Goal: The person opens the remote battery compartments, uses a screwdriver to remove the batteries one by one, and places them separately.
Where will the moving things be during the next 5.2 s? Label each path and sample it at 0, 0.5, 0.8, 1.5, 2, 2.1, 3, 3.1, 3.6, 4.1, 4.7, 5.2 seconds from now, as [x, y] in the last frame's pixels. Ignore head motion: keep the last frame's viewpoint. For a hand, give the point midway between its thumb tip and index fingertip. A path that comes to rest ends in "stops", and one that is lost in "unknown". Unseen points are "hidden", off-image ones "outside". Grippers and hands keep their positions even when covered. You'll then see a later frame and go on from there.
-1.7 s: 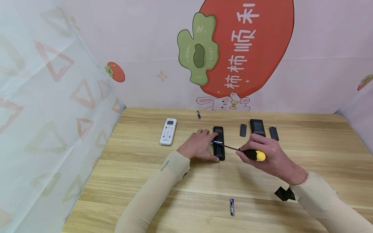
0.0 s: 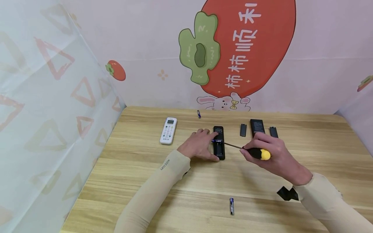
black and yellow screwdriver: [245, 150] [245, 150] [244, 150] [246, 150] [247, 151] [246, 151] [244, 155] [244, 156] [246, 155] [249, 151] [253, 148] [244, 153]
blue and silver battery: [217, 141] [218, 141] [217, 146] stops
right hand: [241, 156] [241, 155] [240, 156] [242, 154] [243, 152] [242, 152] [238, 159] [238, 160] [240, 160] [245, 155] [248, 152] [238, 157]

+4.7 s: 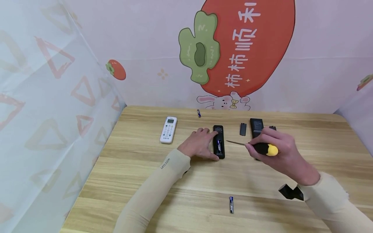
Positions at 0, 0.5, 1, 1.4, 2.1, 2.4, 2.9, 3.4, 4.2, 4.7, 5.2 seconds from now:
black and yellow screwdriver: [252, 146] [243, 151] [236, 149] [232, 147] [234, 147] [234, 148] [232, 150] [226, 150] [217, 145] [216, 132] [227, 132]
blue and silver battery: [219, 145] [219, 146] [219, 145] [219, 145] [219, 145] [219, 145] [221, 145] hidden hidden [252, 168] [252, 168]
right hand: [247, 150] [238, 155] [230, 155] [226, 152] [230, 153] [230, 153] [228, 155] [224, 156] [211, 151] [209, 138] [217, 137]

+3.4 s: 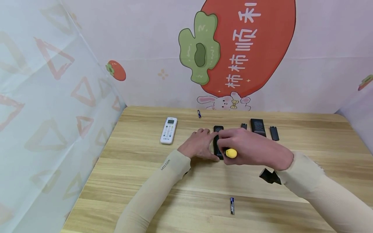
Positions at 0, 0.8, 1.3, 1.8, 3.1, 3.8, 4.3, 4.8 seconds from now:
black and yellow screwdriver: [227, 151] [218, 146] [216, 133] [228, 133] [274, 129] [294, 140] [298, 146] [299, 150]
right hand: [224, 157] [212, 152] [209, 139] [218, 138] [265, 121] [284, 125] [289, 132] [289, 135]

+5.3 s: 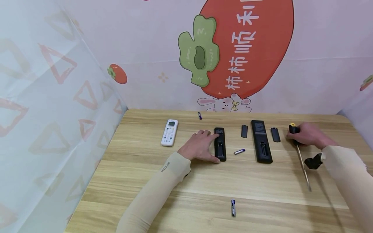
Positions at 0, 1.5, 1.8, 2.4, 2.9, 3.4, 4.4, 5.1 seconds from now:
small black remote control: [220, 144] [220, 144] [220, 144] [220, 144] [220, 145] [223, 138] [231, 128] [232, 128]
left hand: [217, 148] [217, 149] [217, 148] [203, 139] [188, 132] [191, 139] [192, 142] [189, 140]
right hand: [290, 138] [289, 132] [276, 124] [232, 132] [216, 145] [219, 137] [229, 125] [232, 126]

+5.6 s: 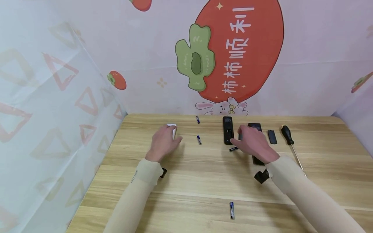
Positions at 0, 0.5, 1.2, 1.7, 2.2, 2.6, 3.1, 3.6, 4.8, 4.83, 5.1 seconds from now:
white remote control: [171, 134] [170, 136] [170, 137] [172, 135] [184, 132] [199, 139] [213, 156] [215, 161] stops
left hand: [176, 133] [167, 134] [167, 138] [169, 138] [181, 136] [196, 142] [211, 158] [214, 163] [206, 161] [206, 161] [204, 159]
right hand: [233, 138] [242, 149] [248, 159] [249, 159] [247, 160] [242, 161] [238, 160] [235, 161] [220, 165] stops

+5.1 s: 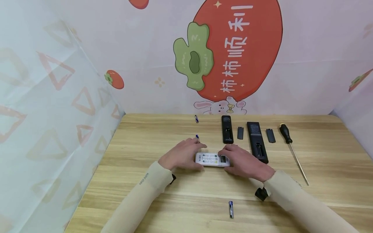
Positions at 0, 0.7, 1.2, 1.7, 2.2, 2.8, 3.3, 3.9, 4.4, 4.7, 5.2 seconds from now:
white remote control: [213, 160] [213, 161] [214, 159] [215, 158] [214, 158] [214, 159] [214, 160] [214, 160] [215, 160] [214, 157] [210, 149]
left hand: [203, 159] [202, 156] [205, 158] [205, 161] [205, 162] [205, 161] [208, 160] [210, 162] [215, 162] [212, 158] [209, 149]
right hand: [219, 164] [219, 164] [219, 162] [220, 161] [221, 160] [219, 163] [219, 162] [221, 160] [228, 158] [233, 154] [246, 153]

